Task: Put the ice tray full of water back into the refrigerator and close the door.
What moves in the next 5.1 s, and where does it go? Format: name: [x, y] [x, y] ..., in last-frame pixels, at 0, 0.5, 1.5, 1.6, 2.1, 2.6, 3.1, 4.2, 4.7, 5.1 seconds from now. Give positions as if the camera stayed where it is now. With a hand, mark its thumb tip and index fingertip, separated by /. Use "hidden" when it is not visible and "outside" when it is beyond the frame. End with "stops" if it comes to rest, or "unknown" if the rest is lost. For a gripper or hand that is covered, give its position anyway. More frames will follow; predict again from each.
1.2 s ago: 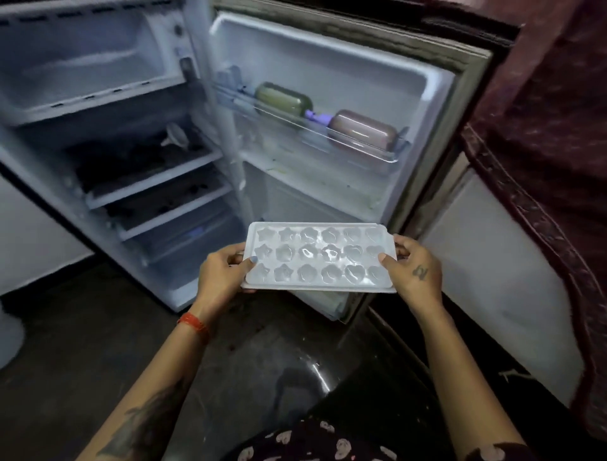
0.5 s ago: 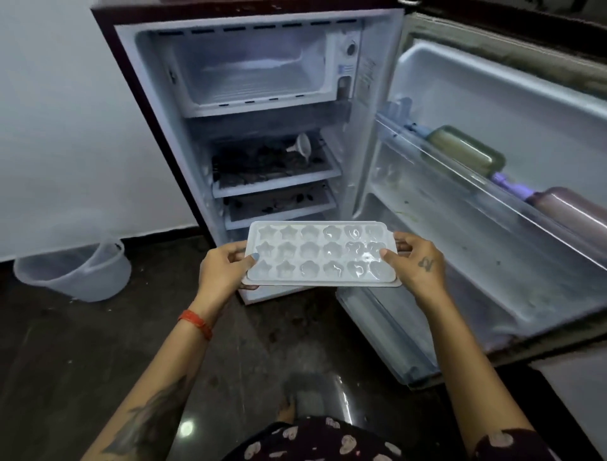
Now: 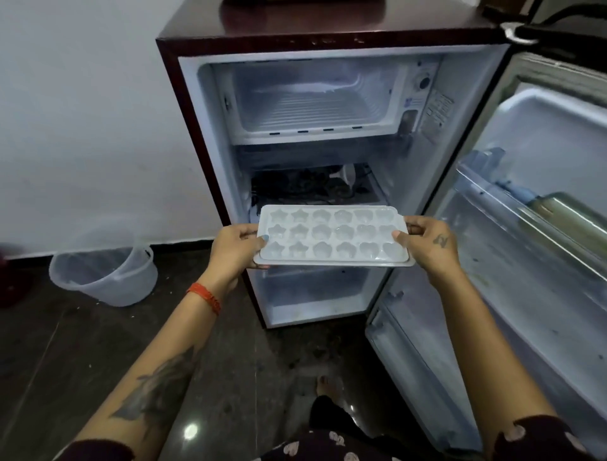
white ice cube tray: [332, 235] [320, 163] [305, 107] [305, 106] [306, 110] [304, 111] [306, 106] [309, 112] stops
left hand: [266, 238]/[269, 230] [260, 171]/[256, 166] [244, 113]/[249, 108] [248, 112]/[249, 107] [253, 120]/[254, 114] [259, 120]/[256, 122] [275, 114]/[261, 109] [344, 269]/[309, 246] [446, 404]/[389, 367] outside/[460, 421]
right hand: [393, 232]/[392, 222] [369, 150]/[376, 143] [344, 94]/[351, 95] [343, 94]/[349, 93] [341, 99]/[349, 98] [342, 97]/[349, 104] [342, 93]/[349, 92] [367, 267]/[369, 238] [484, 414]/[455, 348] outside/[535, 409]

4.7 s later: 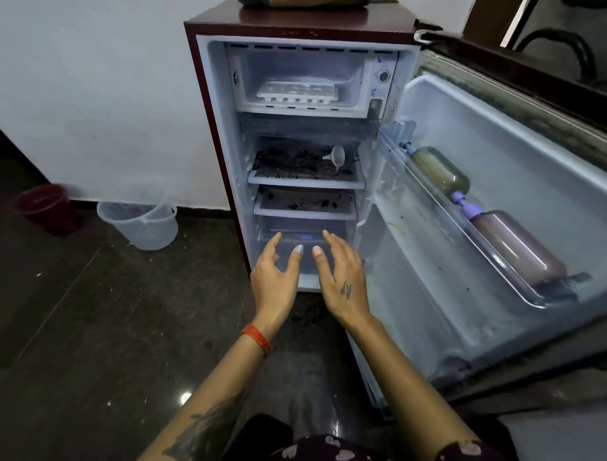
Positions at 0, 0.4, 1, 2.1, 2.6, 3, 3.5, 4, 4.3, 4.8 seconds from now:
maroon refrigerator door: [465, 242] [465, 242] [465, 242] [465, 242] [362, 220] [342, 207] [339, 194] [336, 181] [337, 177] [341, 175]
left hand: [299, 246]/[278, 229] [330, 283]/[306, 258] [464, 343]/[430, 304] [548, 387]/[501, 335] [508, 389]/[419, 332] [374, 321]/[315, 291] [282, 268]/[224, 236] [270, 216]/[214, 175] [249, 186]/[195, 146] [224, 151]/[180, 107]
right hand: [316, 248]/[324, 228] [349, 291]/[358, 263] [492, 368]/[491, 328] outside [495, 382]/[485, 341] [412, 338]/[423, 315] [320, 277]/[337, 246] [269, 202]/[287, 169] [250, 185]/[263, 152] [239, 157]/[248, 130]

